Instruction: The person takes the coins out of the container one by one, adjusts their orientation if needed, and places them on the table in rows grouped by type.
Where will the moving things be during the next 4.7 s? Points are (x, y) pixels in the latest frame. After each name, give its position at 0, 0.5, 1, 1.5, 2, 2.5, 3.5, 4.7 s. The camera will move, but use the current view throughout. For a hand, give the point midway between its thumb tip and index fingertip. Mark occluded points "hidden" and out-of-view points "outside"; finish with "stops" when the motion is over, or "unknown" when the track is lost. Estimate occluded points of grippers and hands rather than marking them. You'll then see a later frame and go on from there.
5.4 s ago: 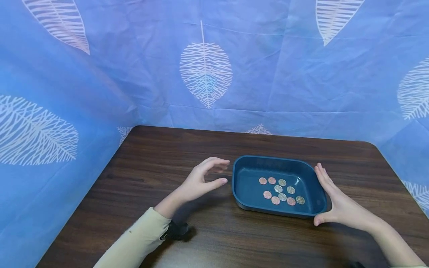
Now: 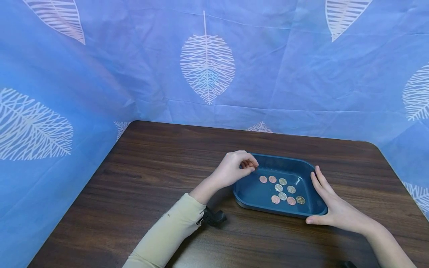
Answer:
copper coin: (255, 168) (230, 162) (205, 163) (187, 163) (182, 166) (180, 166) hidden (180, 166)
left hand: (261, 168) (237, 161) (211, 160) (193, 161) (189, 164) (187, 164) (214, 157) (275, 174)

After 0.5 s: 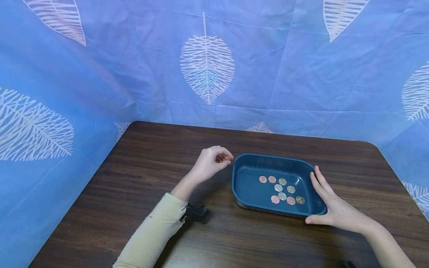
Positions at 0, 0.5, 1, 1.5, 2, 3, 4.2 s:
copper coin: (230, 162) (205, 163) (187, 163) (182, 167) (180, 166) hidden (180, 167)
left hand: (236, 161) (211, 160) (193, 161) (189, 164) (187, 164) (214, 157) (274, 174)

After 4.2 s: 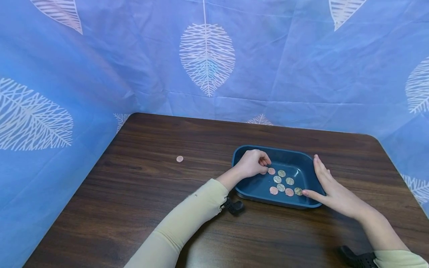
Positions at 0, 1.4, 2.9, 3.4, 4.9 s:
copper coin: (263, 172) (262, 173) (273, 161) (254, 156) (189, 154)
left hand: (274, 167) (268, 176) (279, 159) (261, 154) (196, 149)

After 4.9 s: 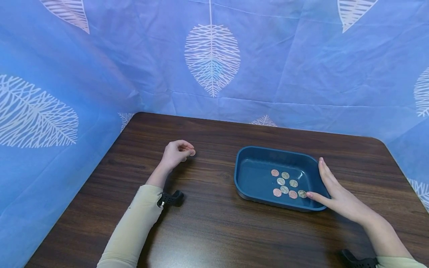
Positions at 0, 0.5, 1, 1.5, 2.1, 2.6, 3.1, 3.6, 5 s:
left hand: (199, 150) (198, 154) (200, 156) (200, 157) (211, 146) (241, 149) (271, 161) (293, 179) (284, 193)

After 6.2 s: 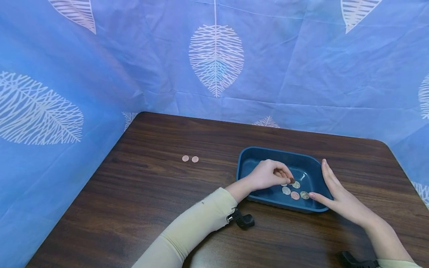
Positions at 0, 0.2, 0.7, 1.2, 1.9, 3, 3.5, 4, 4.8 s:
copper coin: (292, 181) (292, 174) (252, 151) (215, 149) (207, 160) stops
left hand: (296, 180) (297, 173) (257, 149) (221, 147) (212, 158) (220, 142) (256, 150) (288, 168) (292, 181)

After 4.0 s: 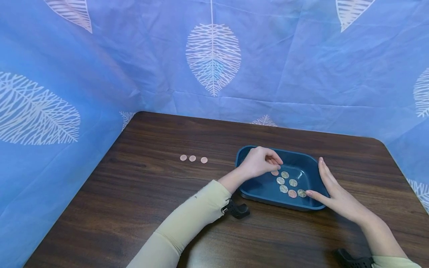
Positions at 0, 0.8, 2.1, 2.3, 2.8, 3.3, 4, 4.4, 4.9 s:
silver coin: (280, 181) (280, 181) (277, 186) (276, 186) (280, 181) (277, 168) (215, 159) (200, 162) (187, 164)
left hand: (285, 166) (290, 179) (283, 187) (283, 187) (287, 181) (282, 166) (222, 155) (206, 158) (193, 160)

